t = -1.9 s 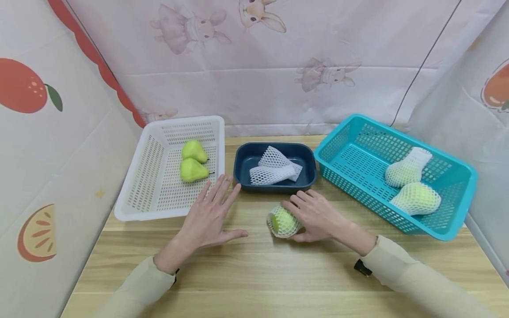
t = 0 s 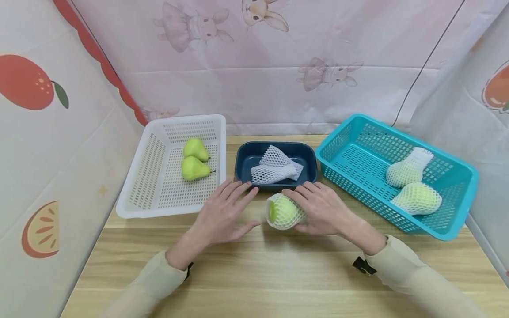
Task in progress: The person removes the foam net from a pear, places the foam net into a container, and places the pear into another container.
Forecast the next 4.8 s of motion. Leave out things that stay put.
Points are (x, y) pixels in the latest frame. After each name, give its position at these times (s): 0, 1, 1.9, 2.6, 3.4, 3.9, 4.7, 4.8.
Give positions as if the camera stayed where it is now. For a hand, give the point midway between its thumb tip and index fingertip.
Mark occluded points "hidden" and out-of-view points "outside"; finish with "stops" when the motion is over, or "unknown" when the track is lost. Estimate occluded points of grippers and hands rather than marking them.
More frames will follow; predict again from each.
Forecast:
green pear: (284, 211) (283, 206) (276, 209) (275, 210) (272, 212) (267, 212) (257, 211) (256, 211)
white foam net: (287, 211) (286, 206) (280, 209) (280, 211) (283, 212) (288, 211) (298, 194) (297, 193)
left hand: (254, 206) (265, 207) (264, 209) (264, 213) (264, 213) (261, 213) (248, 213) (247, 213)
right hand: (283, 210) (282, 205) (275, 207) (277, 209) (284, 211) (292, 210) (303, 192) (304, 191)

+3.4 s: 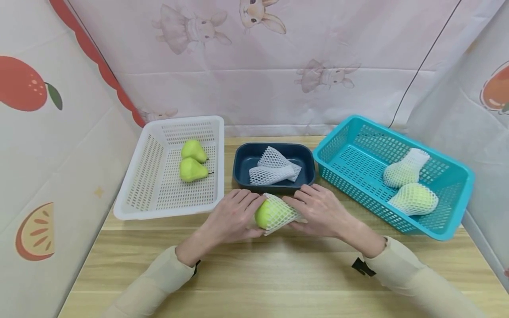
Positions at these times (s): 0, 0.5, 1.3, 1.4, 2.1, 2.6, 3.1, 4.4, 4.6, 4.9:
green pear: (270, 213) (265, 212) (255, 212) (254, 212) (251, 213) (252, 214) (252, 214) (248, 212) (246, 212) (244, 208)
white foam net: (281, 213) (286, 212) (295, 195) (295, 194) (291, 169) (284, 155) (284, 148) (292, 152) stops
left hand: (262, 214) (259, 214) (246, 214) (245, 214) (242, 215) (243, 215) (244, 216) (238, 215) (237, 214) (235, 210)
right hand: (282, 212) (290, 211) (301, 193) (301, 191) (297, 172) (288, 158) (289, 152) (291, 152) (294, 156) (295, 164)

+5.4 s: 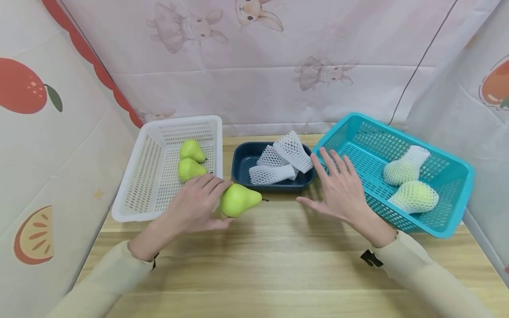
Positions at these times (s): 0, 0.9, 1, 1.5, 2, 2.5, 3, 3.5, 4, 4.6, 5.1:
green pear: (238, 200) (211, 182) (206, 179) (187, 174) (185, 182) (190, 186) (191, 187) (190, 188) (184, 191) stops
left hand: (229, 200) (198, 184) (193, 182) (175, 178) (176, 185) (181, 187) (182, 188) (181, 188) (184, 183) (208, 184) (228, 192)
right hand: (302, 175) (315, 189) stops

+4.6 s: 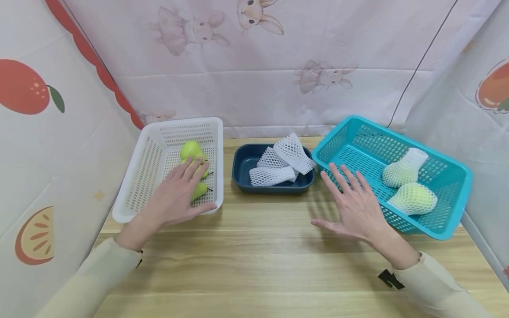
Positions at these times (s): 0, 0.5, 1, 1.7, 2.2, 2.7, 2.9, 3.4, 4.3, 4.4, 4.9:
green pear in white foam net: (414, 199) (414, 199) (414, 199) (414, 199) (414, 199) (414, 199) (414, 199) (411, 199) (409, 198) (410, 198) (406, 192)
left hand: (208, 185) (229, 192) (238, 196) (242, 204) stops
right hand: (314, 196) (314, 197) (325, 201) (357, 186) (381, 178) (400, 182) (405, 189) (406, 196) (405, 199) (405, 198) (404, 191)

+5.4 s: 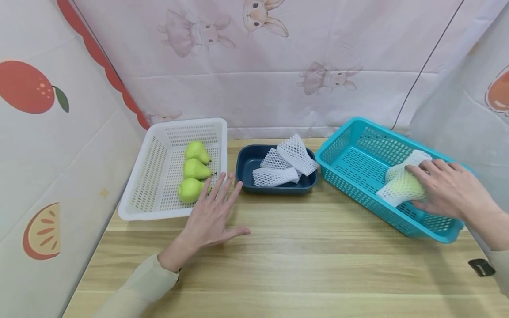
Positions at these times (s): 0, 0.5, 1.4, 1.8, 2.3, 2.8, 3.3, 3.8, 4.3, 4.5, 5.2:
green pear in white foam net: (405, 186) (401, 176) (372, 175) (350, 183) (323, 194) (305, 208) (296, 220) (295, 224) (296, 222) (296, 222) (296, 216)
right hand: (406, 187) (401, 177) (373, 173) (349, 180) (320, 190) (303, 205) (293, 216) (292, 220) (293, 218) (294, 218) (294, 212)

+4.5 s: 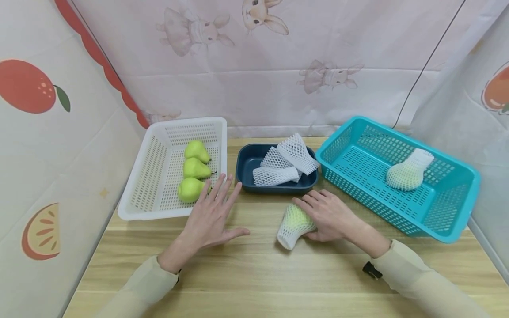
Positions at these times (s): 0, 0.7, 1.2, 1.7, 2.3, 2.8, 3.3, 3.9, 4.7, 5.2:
green pear in white foam net: (297, 222) (297, 216) (293, 213) (290, 213) (287, 214) (285, 214) (283, 214) stops
left hand: (241, 206) (243, 205) (249, 204) (255, 207) (261, 207) (263, 208) (267, 209) (273, 207) (272, 216) (272, 215)
right hand: (294, 217) (295, 212) (292, 209) (289, 209) (285, 210) (283, 210) (281, 210) (279, 212) stops

